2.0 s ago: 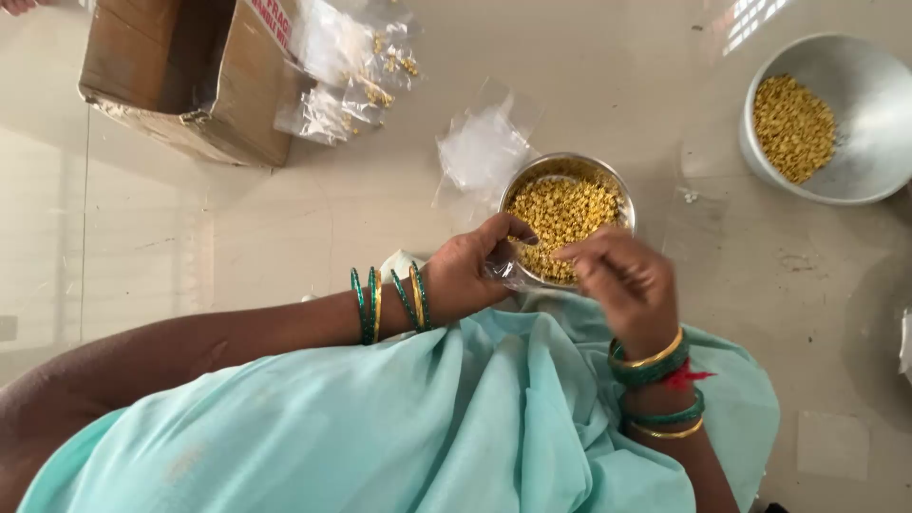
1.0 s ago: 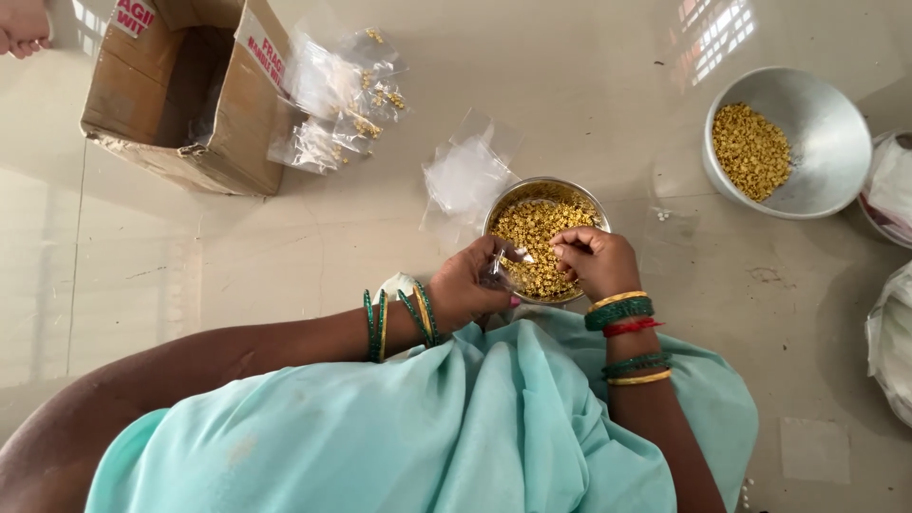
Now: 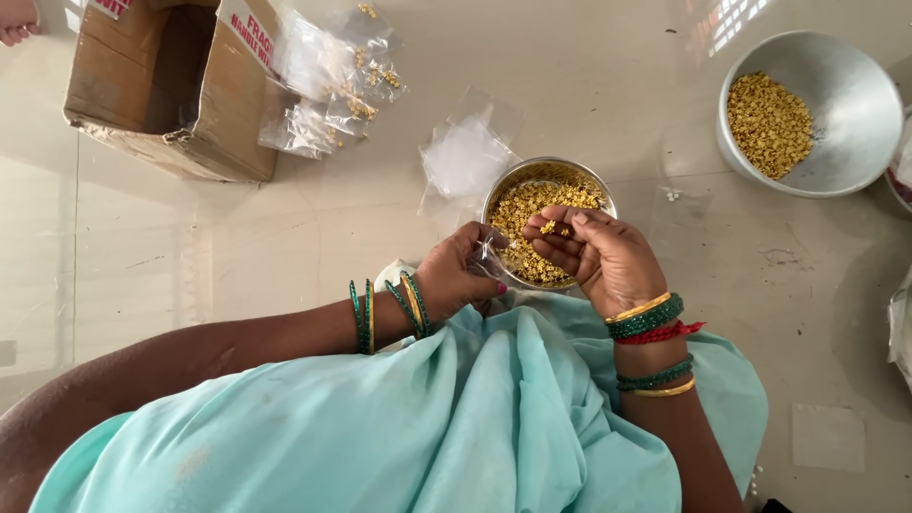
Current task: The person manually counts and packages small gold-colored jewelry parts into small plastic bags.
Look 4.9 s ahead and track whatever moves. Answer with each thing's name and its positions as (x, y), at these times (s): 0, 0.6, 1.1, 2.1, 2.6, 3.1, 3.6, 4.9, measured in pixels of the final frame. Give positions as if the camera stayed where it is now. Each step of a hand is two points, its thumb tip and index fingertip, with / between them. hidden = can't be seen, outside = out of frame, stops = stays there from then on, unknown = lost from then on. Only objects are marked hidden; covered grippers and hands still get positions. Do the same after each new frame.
small clear plastic bag: (489, 258) (489, 265) (501, 266) (488, 254) (488, 267) (498, 269) (503, 271) (498, 246)
pinch of small gold jewelry parts: (553, 228) (540, 240) (519, 256) (489, 277) (495, 288) (503, 296) (500, 296) hidden
left hand: (502, 288)/(504, 246) (503, 296)/(505, 251) (507, 301)/(510, 254) (465, 215)/(508, 230) (490, 244)/(518, 233) (500, 258)/(534, 246) (499, 256)/(538, 256) (477, 224)/(509, 225)
right hand: (581, 213)/(553, 212) (557, 239)/(538, 224) (537, 249)/(517, 234) (563, 229)/(555, 226) (571, 222)/(554, 218) (572, 221)/(561, 215) (570, 222)/(559, 213) (548, 228)/(530, 214)

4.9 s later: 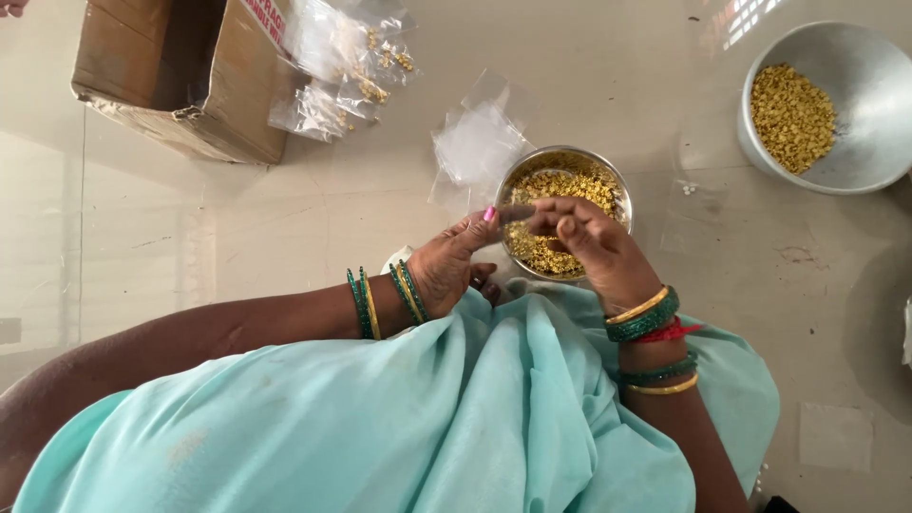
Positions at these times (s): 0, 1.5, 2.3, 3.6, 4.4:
small clear plastic bag: (509, 235) (356, 118) stops
small clear plastic bag: hidden hidden (488, 105) (519, 255) (517, 241)
left hand: (488, 211)/(520, 214) (495, 150)/(491, 114) (480, 72)/(484, 77) (508, 258)/(487, 255) (505, 238)/(492, 248)
right hand: (560, 217)/(542, 203) (577, 210)/(572, 204) (577, 211)/(573, 204) (527, 269)/(529, 249) (524, 269)/(525, 234)

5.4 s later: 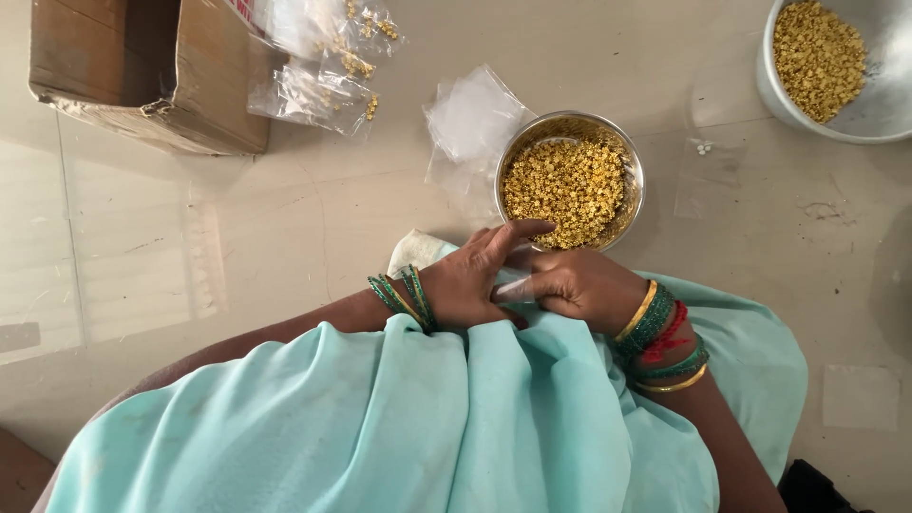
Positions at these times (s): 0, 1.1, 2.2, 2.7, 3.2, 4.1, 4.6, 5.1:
small clear plastic bag: (513, 279) (507, 259) (498, 268) (509, 260) (500, 259) stops
pinch of small gold jewelry parts: hidden hidden hidden hidden (588, 186) (574, 198) stops
left hand: (518, 325)/(548, 223) (511, 300)/(533, 234) (500, 307)/(537, 239) (507, 303)/(538, 230) (503, 301)/(532, 232) stops
right hand: (541, 302)/(500, 296) (538, 313)/(504, 262) (558, 322)/(518, 288) (541, 218)/(541, 189) (599, 178)/(590, 165) (658, 141)/(562, 150) (591, 210)/(561, 153) (579, 209)/(559, 157)

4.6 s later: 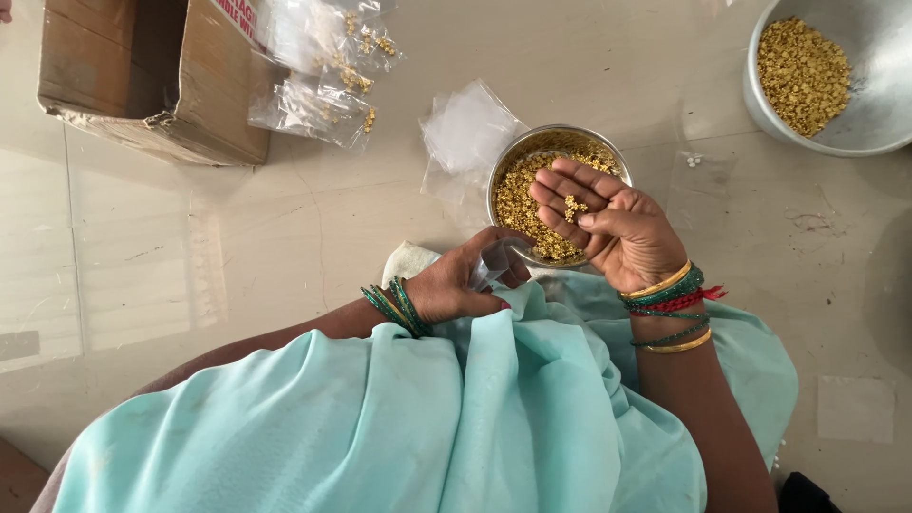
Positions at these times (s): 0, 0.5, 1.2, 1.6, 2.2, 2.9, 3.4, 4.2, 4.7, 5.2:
small clear plastic bag: (494, 265) (494, 265) (494, 265) (496, 265) (488, 275) (481, 284) (477, 242) (476, 224) stops
pinch of small gold jewelry parts: (573, 208) (574, 208) (568, 211) hidden hidden hidden (470, 257) (481, 229) stops
left hand: (502, 310)/(529, 241) (502, 310)/(527, 241) (502, 311)/(528, 239) (502, 312)/(530, 243) (501, 314)/(523, 248) (497, 316)/(528, 248) (469, 248)/(513, 214) (464, 207)/(489, 214) (461, 209)/(486, 217) (455, 207)/(479, 210)
right hand: (589, 220)/(560, 164) (577, 218)/(557, 168) (588, 213)/(556, 174) (582, 277)/(568, 276) (522, 262)/(500, 254) (507, 291)/(493, 276) (558, 244)/(546, 174) (615, 247)/(611, 237) (586, 206)/(583, 193) (561, 227)/(556, 209)

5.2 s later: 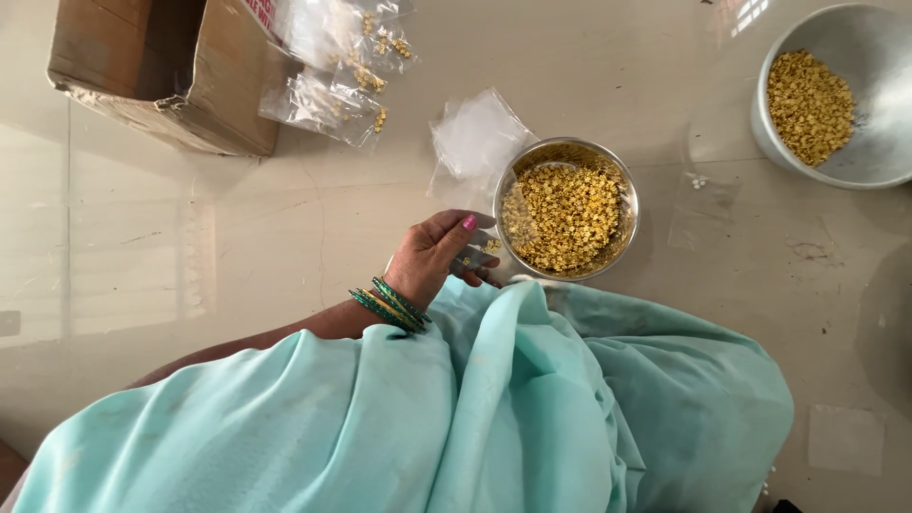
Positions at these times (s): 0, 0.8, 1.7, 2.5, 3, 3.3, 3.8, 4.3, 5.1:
small clear plastic bag: (492, 235) (351, 98) (363, 83) stops
small clear plastic bag: hidden hidden hidden (490, 131) (513, 226) (508, 233) (505, 252) (499, 244) (502, 264)
pinch of small gold jewelry parts: (492, 245) (379, 114) hidden (403, 97) stops
left hand: (469, 219)/(492, 223) (361, 107)/(341, 94) (397, 134)/(401, 127) (490, 127)/(480, 131) (500, 210)/(499, 212) (510, 212)/(508, 216) (510, 236)/(486, 232) (504, 223)/(495, 223) (508, 242)/(500, 235)
right hand: (578, 252)/(575, 234) (518, 267)/(513, 245) (514, 260)/(508, 245) (514, 255)/(510, 241) (539, 213)/(529, 199) (524, 226)/(525, 233) (528, 246)/(519, 222) (506, 266)/(508, 260) (513, 269)/(510, 267)

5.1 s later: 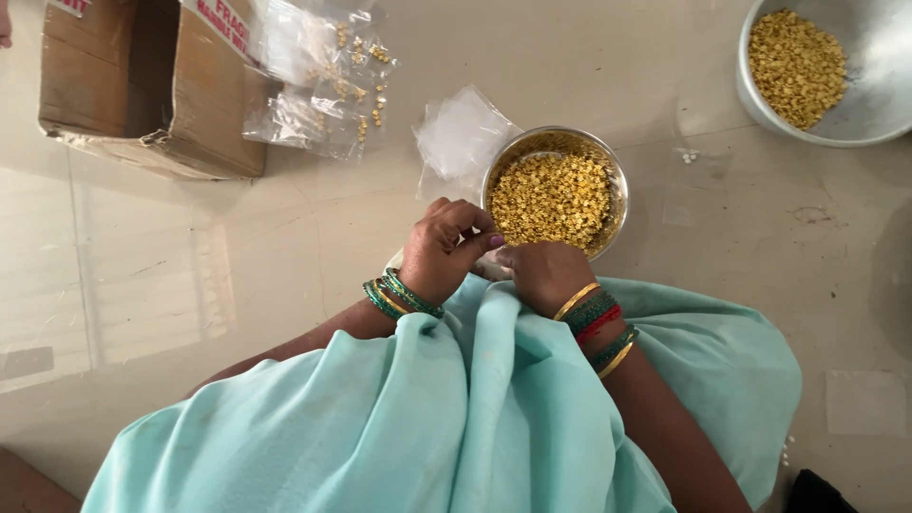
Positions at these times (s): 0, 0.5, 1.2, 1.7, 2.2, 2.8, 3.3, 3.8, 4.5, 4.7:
small clear plastic bag: (493, 261) (497, 273) (481, 252) (478, 245) (479, 245) (481, 247) (478, 249) (475, 247) (481, 256) (463, 233)
left hand: (495, 239)/(486, 232) (505, 311)/(513, 233) (505, 276)/(506, 243) (501, 272)/(502, 237) (501, 273)/(502, 238) (504, 272)/(503, 238) (501, 272)/(502, 238) (499, 272)/(498, 236) (505, 279)/(503, 242) (484, 241)/(472, 219)
right hand: (505, 264)/(501, 262) (533, 299)/(498, 289) (568, 212)/(566, 198) (549, 209)/(543, 198) (610, 166)/(560, 173) (577, 188)/(549, 182) (548, 204)/(541, 198) (565, 225)/(550, 219) (513, 252)/(485, 231) (553, 215)/(534, 206)

